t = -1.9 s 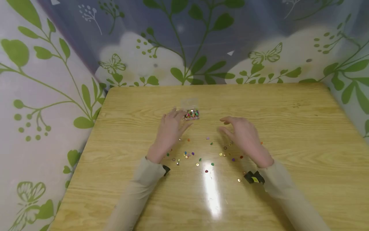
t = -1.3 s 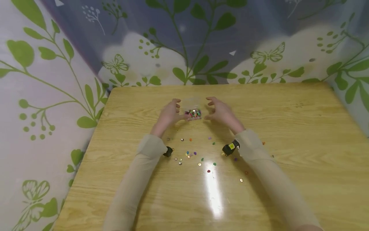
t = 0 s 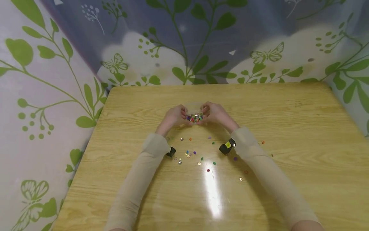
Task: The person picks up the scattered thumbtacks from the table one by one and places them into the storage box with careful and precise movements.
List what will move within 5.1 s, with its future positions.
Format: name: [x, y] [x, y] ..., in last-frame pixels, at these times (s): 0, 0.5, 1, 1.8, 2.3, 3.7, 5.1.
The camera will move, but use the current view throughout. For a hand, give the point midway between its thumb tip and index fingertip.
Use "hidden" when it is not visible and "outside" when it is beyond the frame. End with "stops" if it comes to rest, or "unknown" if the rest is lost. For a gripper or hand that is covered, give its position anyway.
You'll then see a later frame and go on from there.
clear plastic thumbtack box: [195, 117] [197, 124] [200, 130] [211, 136] stops
orange thumbtack: [263, 142] [263, 142] [263, 142] [263, 142] hidden [255, 139] [219, 134]
left hand: [190, 118] [191, 125] [195, 132] [207, 137] stops
right hand: [199, 116] [201, 122] [205, 128] [216, 133] [221, 130] [252, 138] [218, 134]

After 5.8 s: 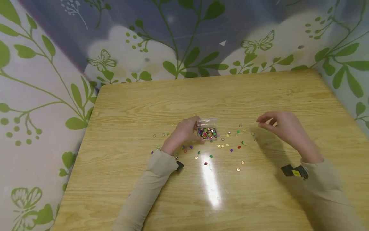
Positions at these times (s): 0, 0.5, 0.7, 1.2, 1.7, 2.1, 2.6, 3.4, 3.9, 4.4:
gold thumbtack: [266, 145] [266, 145] [266, 145] [248, 130] [227, 132] [214, 130] hidden hidden hidden hidden
silver thumbtack: [240, 126] [240, 126] [240, 126] [240, 126] [240, 126] [240, 126] [240, 126] [240, 126] [238, 123] [223, 126]
right hand: [253, 124] [261, 142] [262, 143] [246, 130] [226, 131] [214, 130] [214, 128] [237, 125] [237, 121] [222, 126]

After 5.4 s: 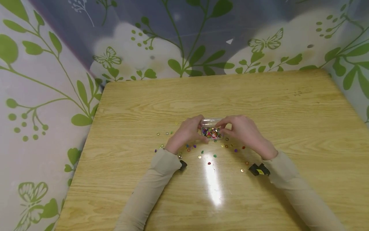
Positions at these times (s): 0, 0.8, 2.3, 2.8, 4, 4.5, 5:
gold thumbtack: [248, 131] [248, 131] [239, 123] [222, 128] hidden hidden hidden
gold thumbtack: hidden [258, 135] [258, 135] [258, 135] [258, 135] [257, 134] [246, 128]
right hand: [218, 128] [244, 125] [238, 123] [219, 129] [251, 128] [254, 134] [245, 127]

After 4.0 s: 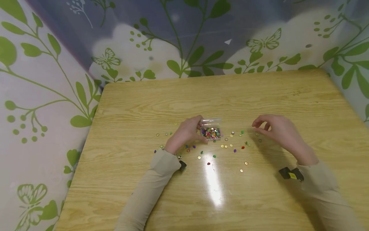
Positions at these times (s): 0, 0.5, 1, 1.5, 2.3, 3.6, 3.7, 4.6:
gold thumbtack: [257, 135] [256, 134] [245, 128] [221, 129] hidden hidden hidden hidden
silver thumbtack: [260, 141] [260, 141] [260, 141] hidden hidden [254, 132] [251, 131] [218, 128]
right hand: [250, 128] [253, 133] [244, 127] [221, 130] [229, 126] [252, 132] [249, 131] [219, 130]

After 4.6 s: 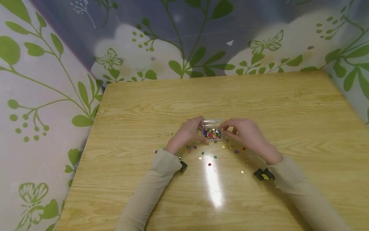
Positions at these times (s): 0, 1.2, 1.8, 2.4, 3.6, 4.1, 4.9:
gold thumbtack: [243, 172] [243, 172] [242, 171] [237, 155] [217, 125] hidden hidden
right hand: [220, 130] [239, 153] [239, 169] [237, 156] [218, 127] [232, 148] [239, 161]

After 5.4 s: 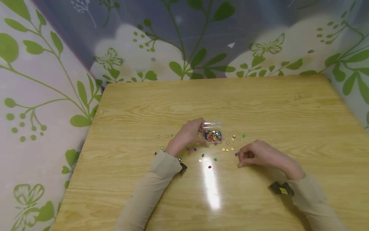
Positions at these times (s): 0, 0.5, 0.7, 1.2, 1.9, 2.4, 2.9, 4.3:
pinkish copper thumbtack: [239, 164] [239, 164] [239, 163] [236, 150] [225, 137] hidden hidden hidden
green thumbtack: [244, 135] [244, 135] [244, 135] [244, 135] [244, 135] [244, 135] [244, 135] [220, 129]
right hand: [238, 162] [238, 162] [238, 160] [235, 148] [224, 137] [223, 127] [240, 131] [219, 130]

